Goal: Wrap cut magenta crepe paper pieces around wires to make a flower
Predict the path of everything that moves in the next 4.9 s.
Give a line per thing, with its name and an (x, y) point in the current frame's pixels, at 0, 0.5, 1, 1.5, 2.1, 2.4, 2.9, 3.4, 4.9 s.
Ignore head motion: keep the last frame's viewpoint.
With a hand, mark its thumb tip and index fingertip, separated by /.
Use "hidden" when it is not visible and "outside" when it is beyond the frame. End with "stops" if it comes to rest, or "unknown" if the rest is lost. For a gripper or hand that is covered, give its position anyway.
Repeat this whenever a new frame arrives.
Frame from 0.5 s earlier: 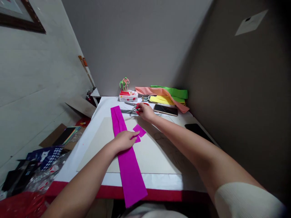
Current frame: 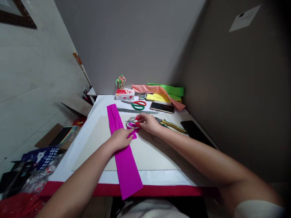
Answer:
small red-handled scissors: (137, 121) (142, 134) (144, 132) (151, 130) (149, 131) (150, 131) (151, 131) (150, 132) (155, 151)
small magenta crepe paper piece: (133, 136) (129, 129) (136, 138) (142, 139) (144, 143) (143, 144) (143, 143) (141, 142) (131, 135)
silver wire ring: (133, 125) (135, 134) (140, 138) (143, 137) stops
left hand: (133, 135)/(135, 130) (130, 126)/(130, 132) (141, 137)/(141, 143) (141, 139)/(140, 147) (143, 140)/(140, 151) (142, 138)/(137, 148) (143, 137)/(134, 145) (145, 139)/(136, 148) (135, 132)/(137, 140)
right hand: (139, 125)/(137, 121) (146, 139)/(142, 135) (146, 138)/(145, 130) (149, 136)/(154, 127) (147, 139)/(152, 130) (147, 138)/(152, 129) (147, 136)/(153, 129) (146, 138)/(152, 130) (163, 151)/(160, 168)

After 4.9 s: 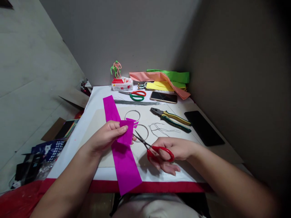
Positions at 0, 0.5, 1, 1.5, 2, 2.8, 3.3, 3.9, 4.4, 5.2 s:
small red-handled scissors: (153, 150) (153, 149) (153, 146) (152, 151) (154, 155) (147, 148) (144, 149) (151, 148) (152, 149) (151, 151)
small magenta crepe paper piece: (126, 132) (127, 132) (129, 136) (130, 144) (129, 150) (130, 132) (128, 128) (129, 133) (127, 133) (128, 136)
left hand: (130, 128)/(134, 136) (130, 128)/(134, 137) (133, 134)/(137, 142) (132, 142)/(140, 145) (134, 147)/(140, 154) (134, 137)/(138, 142) (133, 129)/(139, 132) (131, 139)/(138, 140) (130, 137)/(136, 140) (132, 140)/(135, 145)
right hand: (163, 152)/(160, 168) (162, 152)/(159, 168) (161, 146)/(158, 165) (161, 155)/(156, 169) (166, 159)/(160, 175) (152, 158)/(147, 161) (148, 155)/(144, 162) (162, 145)/(151, 169) (160, 144)/(156, 167) (161, 149)/(156, 171)

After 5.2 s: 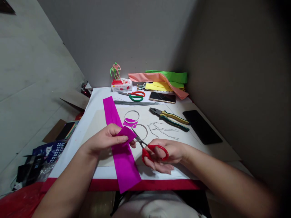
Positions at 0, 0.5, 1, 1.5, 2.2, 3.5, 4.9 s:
small red-handled scissors: (149, 149) (148, 151) (147, 147) (148, 150) (147, 148) (137, 147) (132, 150)
small magenta crepe paper piece: (127, 135) (127, 137) (127, 135) (129, 139) (129, 140) (118, 116) (137, 130)
left hand: (130, 139)/(134, 144) (131, 141)/(135, 146) (130, 139)/(134, 144) (133, 144)/(136, 150) (132, 144)/(136, 151) (124, 117)/(126, 121) (142, 133)/(140, 137)
right hand: (157, 146)/(154, 168) (156, 153)/(152, 169) (154, 151)/(152, 164) (155, 151)/(153, 167) (154, 150)/(154, 165) (144, 149)/(144, 151) (142, 132)/(144, 133)

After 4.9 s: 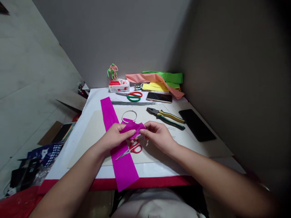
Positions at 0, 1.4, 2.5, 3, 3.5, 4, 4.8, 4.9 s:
small magenta crepe paper piece: (134, 129) (142, 145) (141, 145) (144, 134) (148, 126) (147, 125) (155, 126) (153, 129)
bunch of thin wires: (159, 128) (159, 128) (159, 128) (156, 127) (154, 127) (142, 132) (142, 145) (142, 144)
left hand: (139, 132)/(138, 136) (130, 137)/(126, 145) (126, 131)/(123, 118) (127, 127)/(128, 126) (130, 133)/(132, 131) (142, 134)/(143, 136) (147, 131)/(134, 139) (145, 130)/(134, 140)
right hand: (139, 131)/(142, 132) (144, 138)/(140, 139) (140, 139)/(139, 141) (148, 130)/(143, 129) (152, 124)/(149, 124) (145, 129)/(149, 126) (153, 130)/(152, 133) (151, 133)/(150, 135)

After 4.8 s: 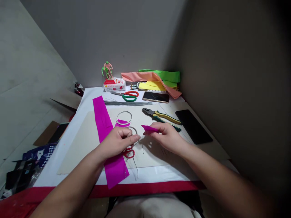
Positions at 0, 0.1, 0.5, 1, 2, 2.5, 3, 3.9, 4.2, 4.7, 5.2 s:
small magenta crepe paper piece: (150, 129) (147, 133) (147, 137) (142, 142) (140, 135) (142, 133) (141, 136) (139, 142) (140, 134) (144, 134) (143, 135)
bunch of thin wires: (134, 151) (135, 151) (133, 149) (133, 154) (130, 153) (127, 148) (127, 150) (128, 153) (127, 151) (130, 152) (130, 153)
left hand: (140, 136)/(127, 144) (139, 134)/(127, 145) (137, 136)/(131, 150) (142, 145)/(138, 150) (140, 138)/(142, 138) (131, 124)/(129, 137) (138, 138)/(137, 138) (138, 136)/(137, 145) (139, 140)/(136, 139) (142, 140)/(137, 141) (143, 142)/(138, 142)
right hand: (147, 134)/(146, 137) (146, 137)/(144, 139) (141, 140)/(140, 142) (141, 151)/(140, 142) (144, 135)/(139, 132) (148, 133)/(142, 132) (145, 135)/(141, 136) (147, 142)/(139, 141) (149, 130)/(144, 123) (142, 135)/(144, 139) (142, 135)/(142, 138)

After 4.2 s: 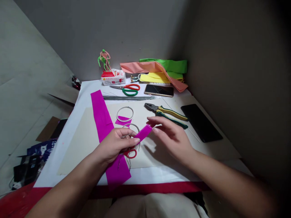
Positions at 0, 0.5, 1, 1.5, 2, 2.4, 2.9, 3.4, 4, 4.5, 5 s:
small magenta crepe paper piece: (143, 133) (147, 133) (147, 134) (146, 135) (149, 135) (150, 153) (150, 152) (150, 151) (150, 151) (153, 156) (151, 151)
bunch of thin wires: (129, 151) (132, 153) (132, 154) (133, 156) (134, 154) (132, 155) (131, 156) (132, 155) (132, 155) (132, 158) (131, 156)
left hand: (142, 140)/(138, 138) (145, 140)/(140, 140) (146, 142)/(141, 141) (147, 142)/(144, 145) (145, 139)/(144, 142) (147, 142)/(143, 145) (147, 143)/(141, 146) (146, 143)/(142, 143) (146, 143)/(141, 146) (149, 147)/(140, 154) (148, 145)/(141, 148)
right hand: (153, 129)/(147, 121) (145, 134)/(147, 139) (145, 135)/(146, 138) (150, 128)/(150, 129) (149, 132)/(150, 133) (143, 148)/(146, 141) (143, 151)/(146, 147) (144, 147)/(148, 149) (143, 150)/(146, 147) (142, 156)/(146, 148) (143, 148)/(147, 147)

